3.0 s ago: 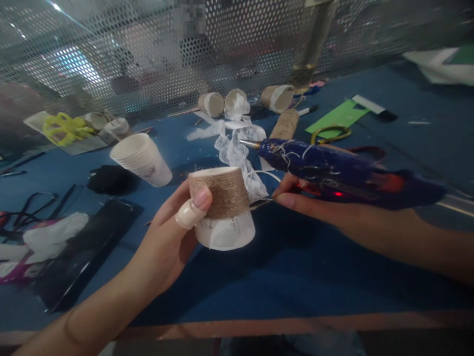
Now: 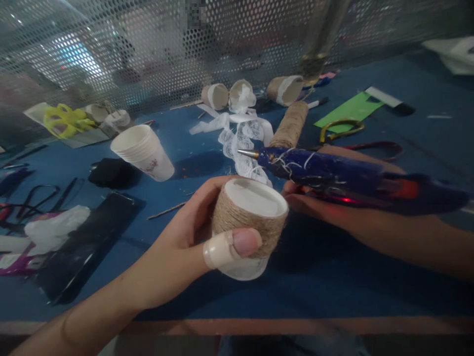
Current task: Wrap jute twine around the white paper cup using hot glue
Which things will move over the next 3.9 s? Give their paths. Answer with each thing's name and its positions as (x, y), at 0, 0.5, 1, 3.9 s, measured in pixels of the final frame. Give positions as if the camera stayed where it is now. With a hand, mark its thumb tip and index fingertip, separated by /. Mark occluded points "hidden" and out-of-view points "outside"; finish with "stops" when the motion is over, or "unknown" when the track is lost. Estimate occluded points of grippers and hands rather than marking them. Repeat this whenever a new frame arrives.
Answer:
left hand: (255, 225)/(255, 195) (253, 226)/(254, 192) (247, 216)/(250, 186) (252, 224)/(253, 192)

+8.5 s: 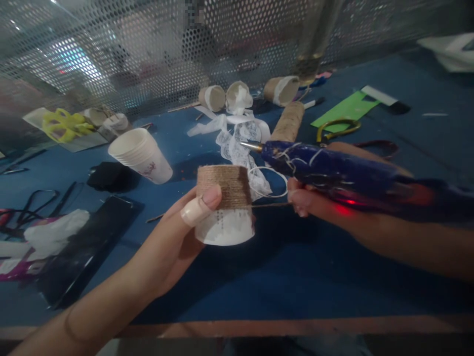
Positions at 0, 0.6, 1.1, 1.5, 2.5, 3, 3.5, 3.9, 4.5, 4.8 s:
twine-wrapped white paper cup: (224, 205) (168, 166) (197, 185) (201, 190) (202, 189) (202, 191) (203, 194) (203, 193) (206, 199) (200, 187)
blue hot glue gun: (357, 182) (359, 186) (388, 167) (375, 200) (366, 230) (367, 233) (366, 230) (366, 226) (364, 233) (359, 215)
strand of jute twine: (270, 205) (243, 174) (265, 202) (260, 198) (305, 173) stops
left hand: (209, 186)/(235, 183) (140, 141)/(181, 143) (174, 165)/(195, 151) (196, 180)/(200, 150) (205, 195)/(200, 159) (199, 189)/(199, 157) (182, 181)/(202, 166) (190, 177)/(199, 161) (183, 180)/(204, 169) (167, 165)/(180, 147)
right hand: (288, 193)/(302, 189) (291, 201)/(311, 198) (323, 176)/(313, 180) (302, 202)/(326, 205) (309, 230)/(340, 230) (308, 228)/(340, 229) (308, 223)/(342, 228) (310, 223)/(339, 228) (307, 236)/(337, 230) (307, 213)/(331, 222)

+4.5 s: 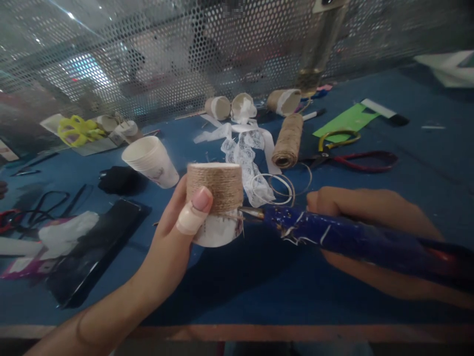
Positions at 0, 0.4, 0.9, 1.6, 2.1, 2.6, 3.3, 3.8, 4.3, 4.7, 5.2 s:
twine-wrapped white paper cup: (215, 204) (208, 192) (233, 209) (234, 208) (234, 208) (231, 206) (238, 213) (241, 218) (243, 219) (244, 220) (247, 226)
blue hot glue gun: (364, 240) (359, 223) (377, 211) (388, 227) (350, 227) (356, 213) (358, 195) (350, 196) (351, 195) (352, 195) (347, 196)
strand of jute twine: (308, 182) (308, 182) (308, 182) (271, 212) (266, 222) (266, 218) (272, 215) (274, 219) (275, 221) (276, 222) (280, 240)
left hand: (195, 186)/(212, 176) (180, 172)/(191, 155) (217, 188)/(234, 180) (220, 189)/(238, 184) (220, 187)/(238, 183) (216, 185)/(237, 180) (228, 194)/(241, 185) (233, 203)/(244, 185) (236, 206)/(248, 186) (237, 208)/(246, 186) (244, 217)/(253, 192)
right hand: (310, 242)/(339, 236) (310, 220)/(332, 228) (294, 225)/(305, 184) (297, 228)/(305, 209) (277, 238)/(290, 212) (281, 226)/(289, 215) (283, 220)/(300, 200) (279, 211)/(297, 200) unknown

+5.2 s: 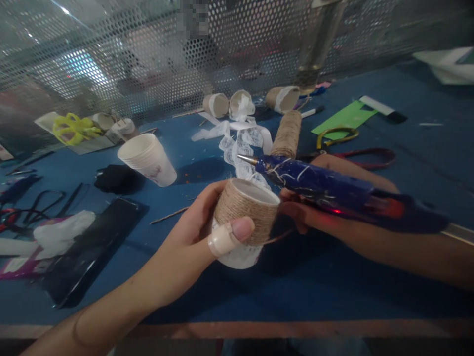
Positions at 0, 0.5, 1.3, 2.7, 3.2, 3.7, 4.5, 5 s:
twine-wrapped white paper cup: (244, 223) (243, 221) (226, 199) (208, 196) (206, 196) (208, 197) (208, 196) (214, 197)
blue hot glue gun: (344, 192) (350, 185) hidden (360, 245) hidden hidden (361, 236) (364, 221)
strand of jute twine: (278, 237) (277, 234) hidden (301, 175) (301, 175) (301, 175) (301, 175) (265, 228)
left hand: (241, 214)/(250, 189) (243, 208)/(248, 187) (206, 171)/(240, 177) (209, 194)/(205, 160) (201, 184)/(208, 159) (197, 181)/(212, 164) (179, 170)/(201, 159) (187, 175)/(213, 169)
right hand: (282, 211)/(304, 202) (283, 200)/(303, 192) unknown

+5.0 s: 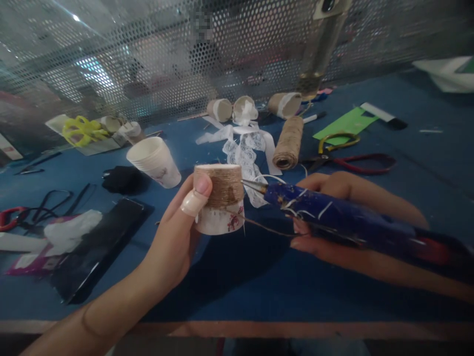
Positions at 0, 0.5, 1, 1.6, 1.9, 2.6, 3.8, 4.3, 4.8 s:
twine-wrapped white paper cup: (219, 199) (218, 196) (217, 196) (216, 200) (221, 204) (229, 206) (240, 217) (234, 210) (239, 212)
blue hot glue gun: (363, 224) (362, 213) (360, 213) (374, 185) (377, 184) (369, 200) (367, 205) (375, 193) (358, 205)
strand of jute twine: (268, 229) (265, 221) (263, 219) (265, 204) (269, 202) (271, 209) (276, 210) (275, 203) (274, 205)
left hand: (195, 177)/(219, 172) (207, 174)/(223, 171) (204, 175)/(218, 169) (216, 177)/(219, 171) (218, 178)/(231, 180) (214, 174)/(243, 180) (223, 180)/(240, 178) (218, 182)/(231, 175) (219, 180)/(233, 175)
right hand: (290, 239)/(320, 224) (289, 224)/(310, 218) (290, 219)/(310, 215) (297, 196)/(315, 188) (298, 192)/(325, 205) (292, 203)/(315, 199) (289, 210)/(318, 202) (301, 196)/(330, 193) (287, 212)/(304, 207)

